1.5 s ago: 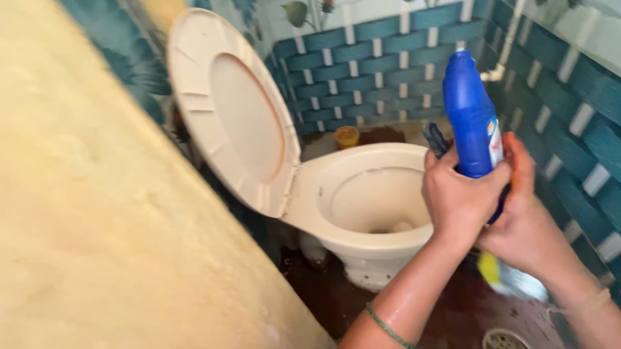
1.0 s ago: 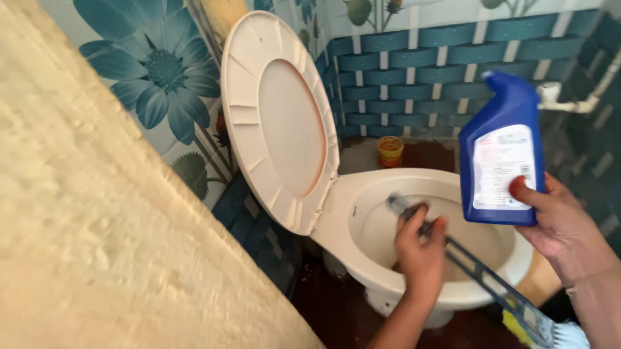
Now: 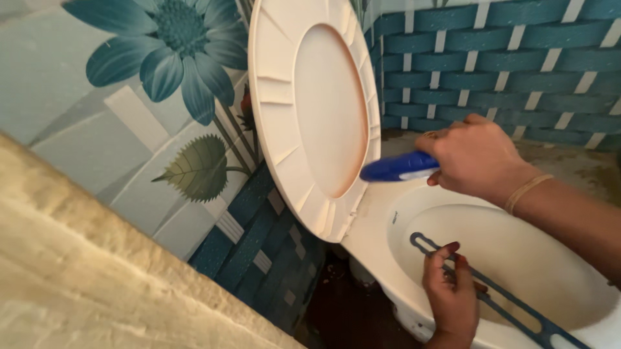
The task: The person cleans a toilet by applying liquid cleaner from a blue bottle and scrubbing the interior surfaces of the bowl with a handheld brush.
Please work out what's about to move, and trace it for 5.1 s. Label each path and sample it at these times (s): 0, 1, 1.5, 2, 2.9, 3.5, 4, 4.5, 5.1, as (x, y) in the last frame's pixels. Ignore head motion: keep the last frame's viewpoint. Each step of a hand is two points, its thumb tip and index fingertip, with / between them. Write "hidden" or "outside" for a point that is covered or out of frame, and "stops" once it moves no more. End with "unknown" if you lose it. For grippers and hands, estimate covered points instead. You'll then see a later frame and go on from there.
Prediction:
blue toilet cleaner bottle: (419, 165) (528, 151) (530, 205) (566, 216) (457, 196) outside outside (595, 339) (444, 227)
toilet brush with white and yellow bristles: (514, 308) (497, 329) outside outside outside outside outside outside outside
left hand: (462, 259)/(459, 248) (454, 258)/(457, 252) (435, 266)/(431, 254) (410, 292)/(413, 285) (418, 286)/(422, 282) (444, 291)/(443, 282) (437, 299)/(434, 290) (390, 319)/(383, 299) (388, 303)/(343, 269)
right hand: (431, 184)/(428, 157) (546, 171)/(548, 140) (539, 230)/(540, 191) (589, 244)/(587, 211) (468, 217)/(468, 184) outside outside outside (453, 250)/(470, 222)

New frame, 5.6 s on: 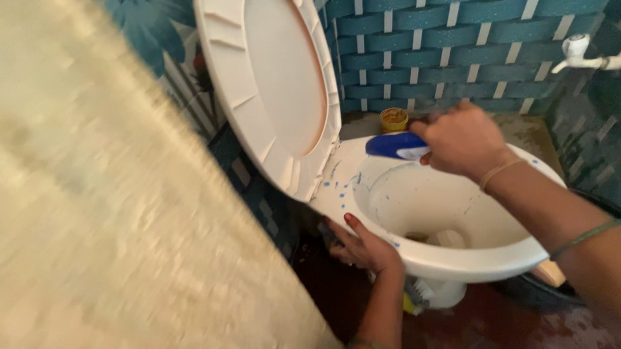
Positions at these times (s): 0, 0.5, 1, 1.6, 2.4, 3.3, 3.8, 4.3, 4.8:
blue toilet cleaner bottle: (414, 146) (475, 131) (479, 144) (468, 152) (547, 144) (575, 129) (392, 121) (436, 204) outside
toilet brush with white and yellow bristles: (406, 286) (406, 281) (409, 278) (409, 280) (408, 279) (409, 282) (405, 285) (408, 295) (414, 308)
left hand: (348, 216)/(330, 221) (356, 210)/(326, 220) (367, 208)/(326, 219) (377, 210)/(325, 218) (369, 213)/(324, 221) (354, 224)/(327, 226) (347, 228)/(323, 228) (343, 234)/(329, 230) (353, 246)/(332, 235)
right hand: (424, 166)/(424, 136) (491, 123)/(494, 124) (500, 137)/(507, 142) (485, 146)/(482, 145) (572, 132)/(586, 137) (605, 120)/(612, 115) (404, 135)/(404, 111) (459, 228)/(446, 192) outside

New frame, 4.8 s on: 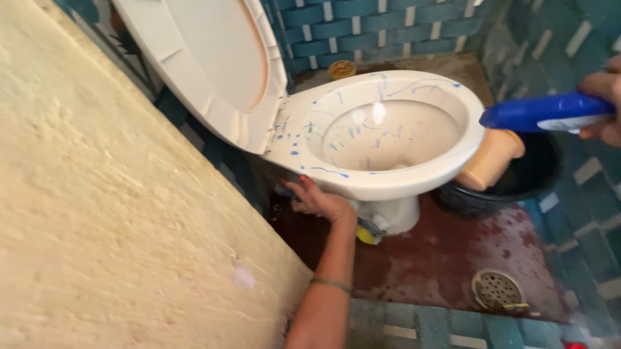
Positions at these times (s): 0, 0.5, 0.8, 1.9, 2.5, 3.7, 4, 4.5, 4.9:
blue toilet cleaner bottle: (563, 112) (461, 142) (521, 121) (519, 249) stops
toilet brush with white and yellow bristles: (361, 225) (348, 251) (334, 217) (456, 223) (593, 174) (398, 77) (385, 92) (350, 137) (353, 129)
left hand: (301, 180)/(284, 177) (295, 187)/(279, 190) (322, 187)/(299, 182) (516, 272)/(476, 194) (472, 227)/(495, 231) (285, 140)/(276, 149) (259, 163)/(270, 145) (266, 156)/(273, 150) (266, 157)/(273, 145)
right hand: (565, 143)/(556, 103) (484, 164)/(485, 125) (532, 153)/(552, 110) (499, 262)/(517, 259) (604, 150)/(567, 144) (377, 67)/(362, 53) (370, 89)/(350, 75) (339, 137)/(326, 103) (339, 136)/(328, 100)

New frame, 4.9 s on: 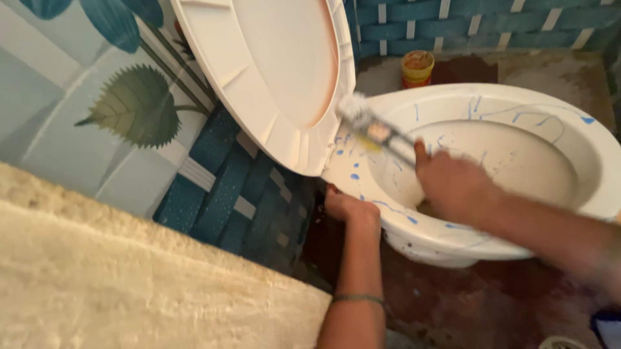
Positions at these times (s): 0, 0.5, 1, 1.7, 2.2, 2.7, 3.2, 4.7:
toilet brush with white and yellow bristles: (451, 184) (460, 186) (474, 186) (571, 140) outside outside outside (552, 139)
left hand: (331, 180)/(340, 166) (314, 195)/(328, 173) (313, 191)/(329, 165) (329, 184)/(338, 168) (344, 176)/(325, 186) (393, 166)/(346, 157) (456, 190)/(425, 158) (368, 99)/(363, 96)
right hand: (432, 189)/(422, 139) (457, 191)/(430, 154) (479, 182)/(449, 148) (563, 142)/(538, 119) (591, 118)/(537, 100) outside outside (542, 128)/(530, 114)

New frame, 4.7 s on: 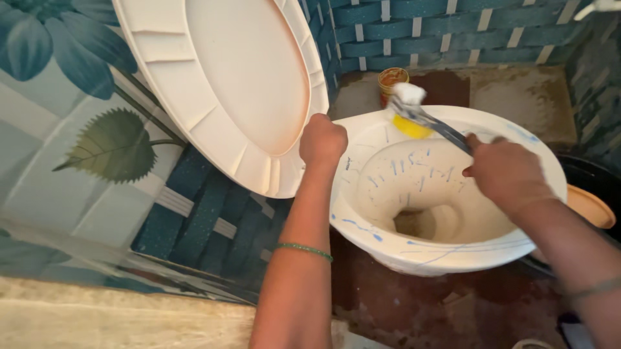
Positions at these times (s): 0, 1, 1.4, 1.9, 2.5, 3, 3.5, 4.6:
toilet brush with white and yellow bristles: (490, 160) (460, 234) (449, 272) (440, 289) outside outside outside (540, 202)
left hand: (331, 128)/(328, 124) (338, 143)/(334, 137) (339, 140)/(339, 135) (341, 144)/(339, 138) (350, 150)/(349, 142) (354, 169)/(354, 159) (334, 186)/(314, 174) (349, 179)/(339, 168)
right hand: (480, 151)/(473, 137) (433, 228)/(433, 224) (452, 281)/(399, 225) (442, 302)/(396, 243) outside/(478, 322) outside outside (519, 188)/(514, 188)

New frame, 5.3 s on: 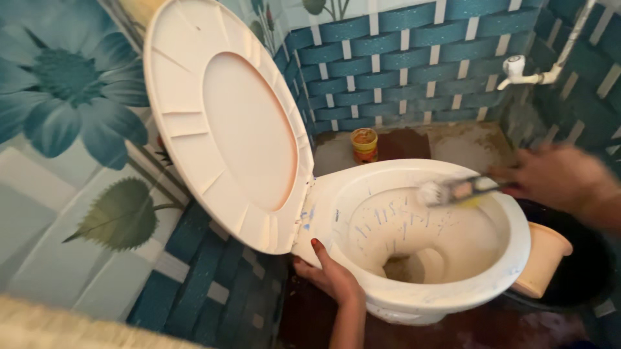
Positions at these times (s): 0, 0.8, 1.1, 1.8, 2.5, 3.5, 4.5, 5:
toilet brush with white and yellow bristles: (524, 180) (501, 151) (520, 170) (576, 223) (472, 262) (445, 224) (437, 197) (419, 213)
left hand: (316, 243)/(296, 251) (329, 237)/(295, 248) (334, 239)/(295, 252) (338, 237)/(294, 252) (321, 248)/(295, 251) (332, 244)/(301, 246) (320, 249)/(292, 251) (318, 252)/(290, 254)
right hand: (502, 192)/(487, 160) (487, 167)/(461, 147) (505, 185)/(505, 165) (566, 244)/(556, 225) (459, 268)/(468, 265) (419, 231)/(435, 235) (407, 211)/(407, 192) (379, 221)/(375, 188)

